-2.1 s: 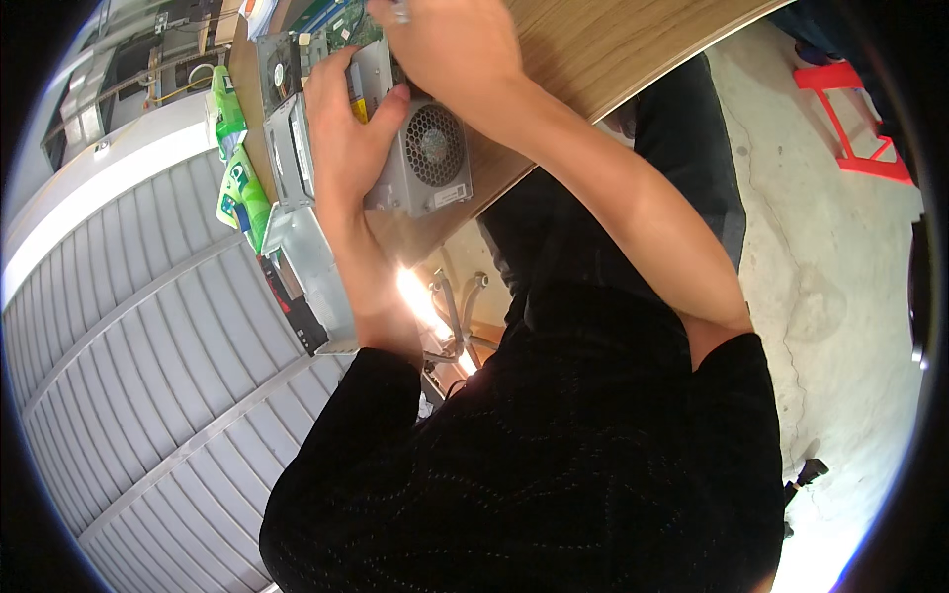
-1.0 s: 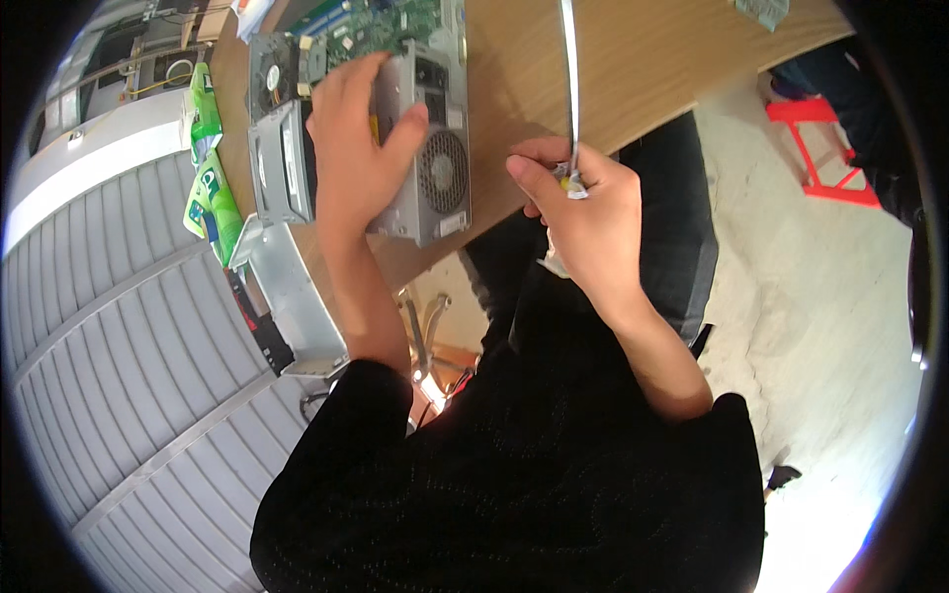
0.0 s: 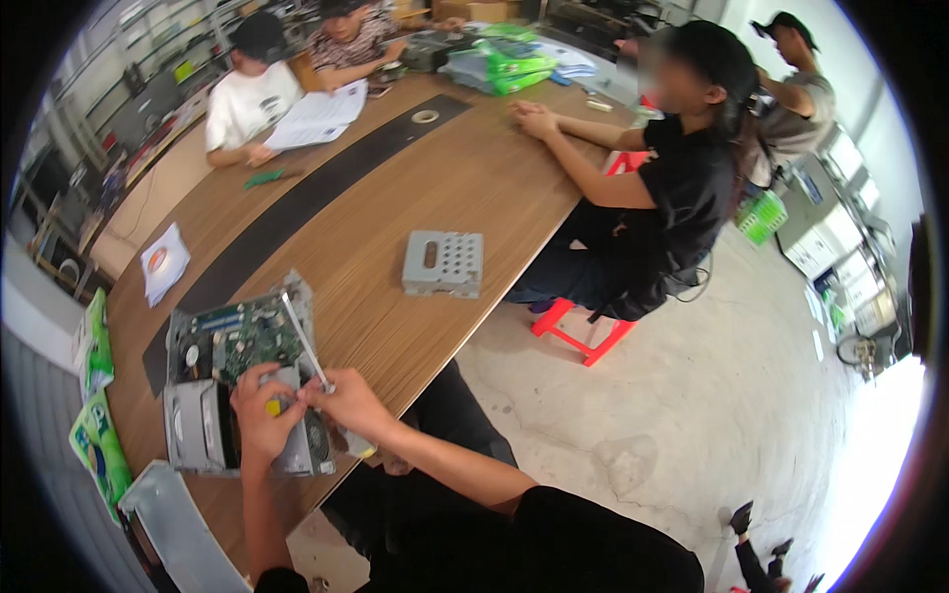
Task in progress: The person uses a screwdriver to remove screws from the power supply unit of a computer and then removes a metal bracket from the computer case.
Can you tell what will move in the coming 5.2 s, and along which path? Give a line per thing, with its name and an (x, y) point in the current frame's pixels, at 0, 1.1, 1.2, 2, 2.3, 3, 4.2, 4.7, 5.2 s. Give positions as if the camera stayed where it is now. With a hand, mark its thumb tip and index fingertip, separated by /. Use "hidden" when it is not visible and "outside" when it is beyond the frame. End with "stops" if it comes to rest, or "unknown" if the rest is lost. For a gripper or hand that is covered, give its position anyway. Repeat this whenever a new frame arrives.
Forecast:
long screwdriver with plastic-wrapped grey and yellow handle: (326, 385) (330, 396) (333, 395) (383, 404) (378, 406) (377, 398) (411, 447) (397, 465) (396, 463)
small metal screw: hidden hidden hidden (313, 398) (307, 400) (308, 400) (340, 447) (335, 463) (335, 463)
left hand: (302, 412)/(286, 399) (304, 409)/(297, 399) (304, 408)/(297, 400) (300, 410)/(293, 402) (301, 410)/(294, 402) (301, 411)/(295, 403) (294, 406)/(279, 381) stops
right hand: (303, 392)/(309, 399) (310, 395)/(316, 393) (310, 396)/(315, 393) (408, 410)/(382, 394) (403, 409)/(377, 396) (411, 401)/(377, 387) (438, 446)/(414, 435) (435, 468)/(409, 454) (435, 465)/(410, 454)

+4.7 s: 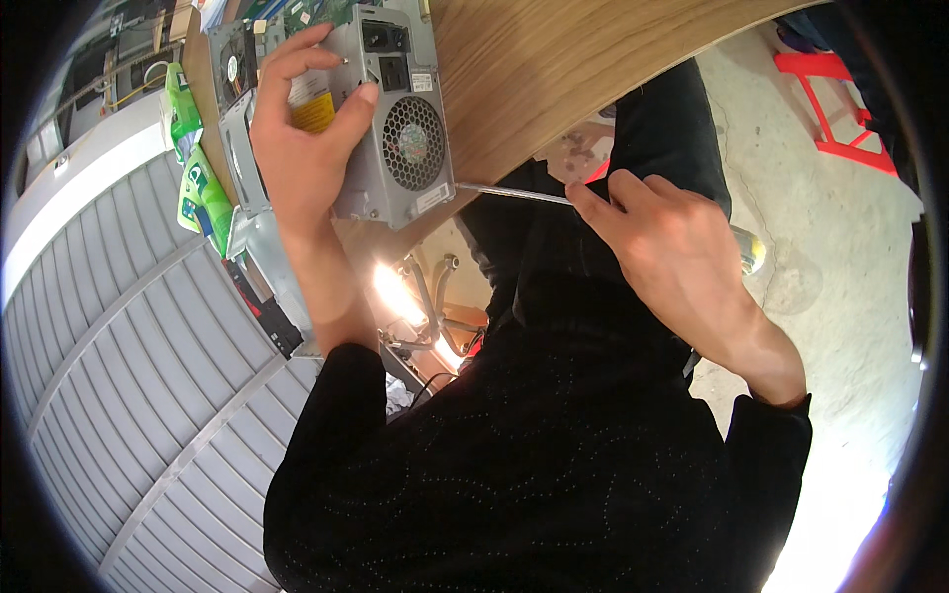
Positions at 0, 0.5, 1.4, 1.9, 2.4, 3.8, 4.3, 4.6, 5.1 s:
long screwdriver with plastic-wrapped grey and yellow handle: (566, 202) (566, 197) (566, 198) (595, 206) (626, 236) (631, 226) (632, 237) (629, 253) (634, 224)
left hand: (367, 88)/(333, 61) (368, 88)/(333, 62) (368, 88)/(333, 66) (365, 87)/(328, 75) (373, 85)/(332, 77) (523, 240)/(523, 208) (408, 221)/(304, 157) (413, 213)/(309, 156) (414, 208)/(308, 152)
right hand: (629, 230)/(594, 190) (630, 223)/(597, 188) (628, 224)/(595, 190) (611, 227)/(590, 189) (567, 210)/(564, 227) (710, 279)/(715, 222) (718, 279)/(720, 267) (697, 308)/(709, 280) (709, 283)/(741, 218)

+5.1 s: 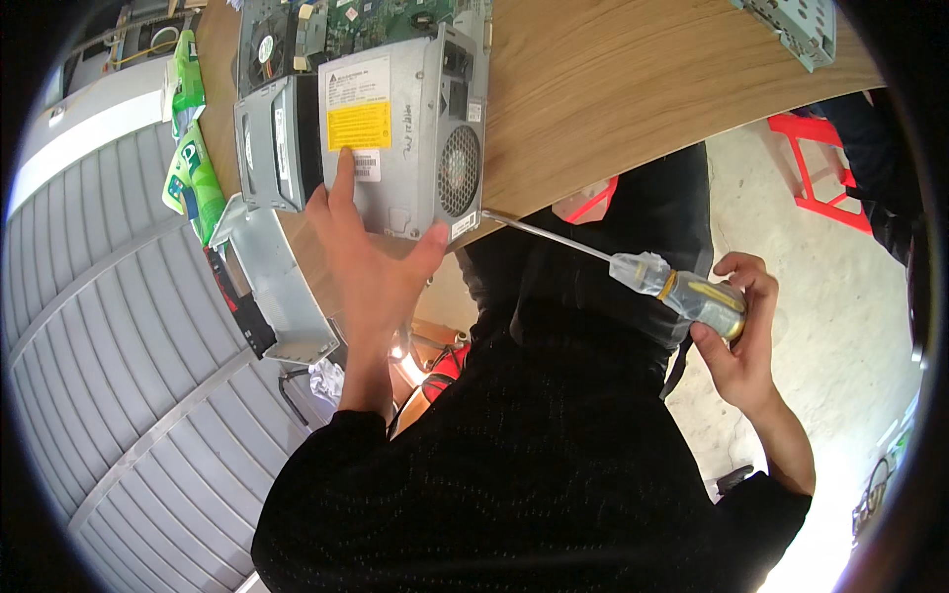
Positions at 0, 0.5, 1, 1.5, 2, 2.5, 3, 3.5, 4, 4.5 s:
long screwdriver with plastic-wrapped grey and yellow handle: (635, 270) (628, 265) (627, 264) (639, 255) (637, 248) (651, 244) (633, 251) (624, 268) stops
small metal screw: (483, 212) (480, 214) (479, 214) (492, 213) (504, 212) (531, 212) (485, 223) (481, 220) (487, 213) (494, 211)
left hand: (434, 229)/(338, 154) (416, 154)/(325, 66) (425, 143)/(353, 64) (418, 146)/(361, 67) (393, 142)/(349, 67) (392, 139)/(341, 68) (337, 133)/(360, 141) (361, 196)/(372, 159) (340, 190)/(355, 157) (319, 157)/(348, 155)
right hand: (694, 325)/(727, 274) (694, 310)/(708, 286) (690, 315)/(713, 281) (711, 303)/(737, 265) (697, 279)/(715, 244) (701, 282)/(726, 243) (689, 294)/(723, 257) (694, 321)/(713, 284) (697, 305)/(721, 272) (696, 303)/(705, 283)

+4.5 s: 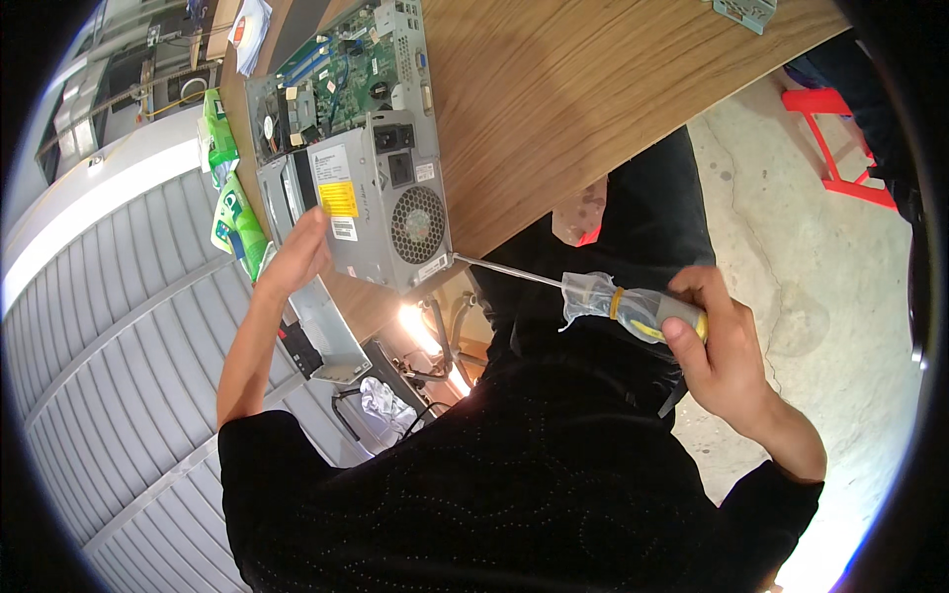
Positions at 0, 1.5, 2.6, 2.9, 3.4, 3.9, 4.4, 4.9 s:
long screwdriver with plastic-wrapped grey and yellow handle: (587, 294) (598, 304) (590, 313) (595, 285) (593, 279) (587, 282) (590, 273) (588, 268)
right hand: (659, 324)/(677, 301) (662, 353)/(669, 327) (648, 372)/(670, 321) (680, 319)/(692, 288) (667, 321)/(687, 271) (678, 330)/(687, 278) (671, 317)/(691, 279) (661, 296)/(684, 255)

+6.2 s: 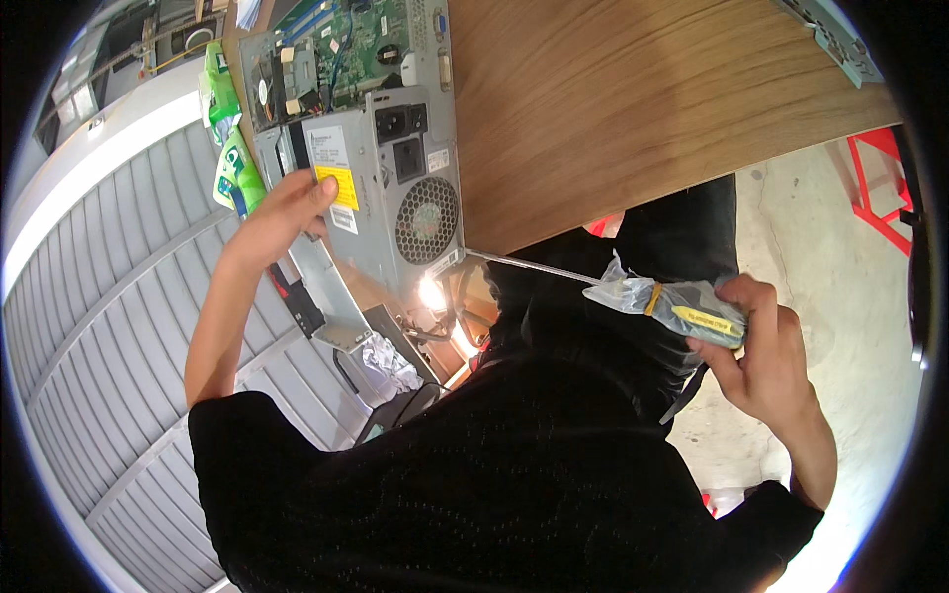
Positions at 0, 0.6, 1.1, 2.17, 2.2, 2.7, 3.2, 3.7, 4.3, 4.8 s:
long screwdriver with plastic-wrapped grey and yellow handle: (620, 291) (703, 335) (662, 277) (644, 328) (633, 348) (636, 326) (632, 319) (630, 322) (579, 346) (555, 355)
small metal screw: hidden hidden hidden hidden hidden (371, 314) (385, 315) (388, 314) (399, 303) (375, 309)
left hand: (333, 178)/(348, 188) (296, 244)/(288, 229) (330, 245)/(327, 241) (292, 239)/(294, 230) (292, 251)/(295, 240) (368, 318)/(365, 312) (381, 323)/(385, 312) (382, 321)/(388, 310) (391, 306)/(401, 296) (368, 315)/(380, 302)
right hand: (693, 340)/(724, 289) (764, 349)/(753, 338) (720, 307)/(691, 300) (688, 384)/(689, 340) (684, 391)/(688, 341) (699, 450)/(726, 332) (701, 429)/(719, 323) (691, 427)/(716, 326) (620, 446)/(649, 368) (623, 413)/(597, 361)

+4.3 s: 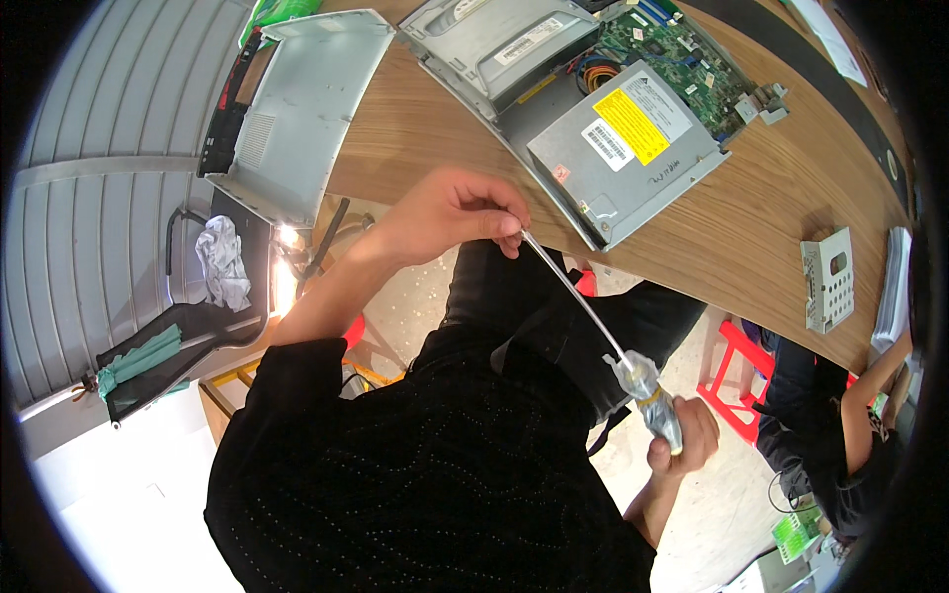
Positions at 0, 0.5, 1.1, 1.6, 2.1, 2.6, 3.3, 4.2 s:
long screwdriver with plastic-wrapped grey and yellow handle: (627, 365) (583, 364) (638, 364) (690, 330) (695, 323) (697, 315) stops
small metal screw: (522, 231) (528, 220) (596, 198) (682, 219) (696, 222) (704, 221) (702, 219) (697, 214)
left hand: (516, 227)/(525, 227) (520, 220)/(533, 218) (603, 233)/(613, 209) (596, 80)/(555, 49) (588, 89)/(542, 43) (612, 161)/(604, 47) (621, 158)/(619, 52) (623, 159)/(621, 52)
right hand: (653, 444)/(677, 396) (646, 423)/(595, 384) (675, 426)/(642, 381) (699, 391)/(703, 365) (697, 379)/(713, 355) (700, 366)/(712, 345) (701, 360)/(709, 341) (686, 360)/(720, 348)

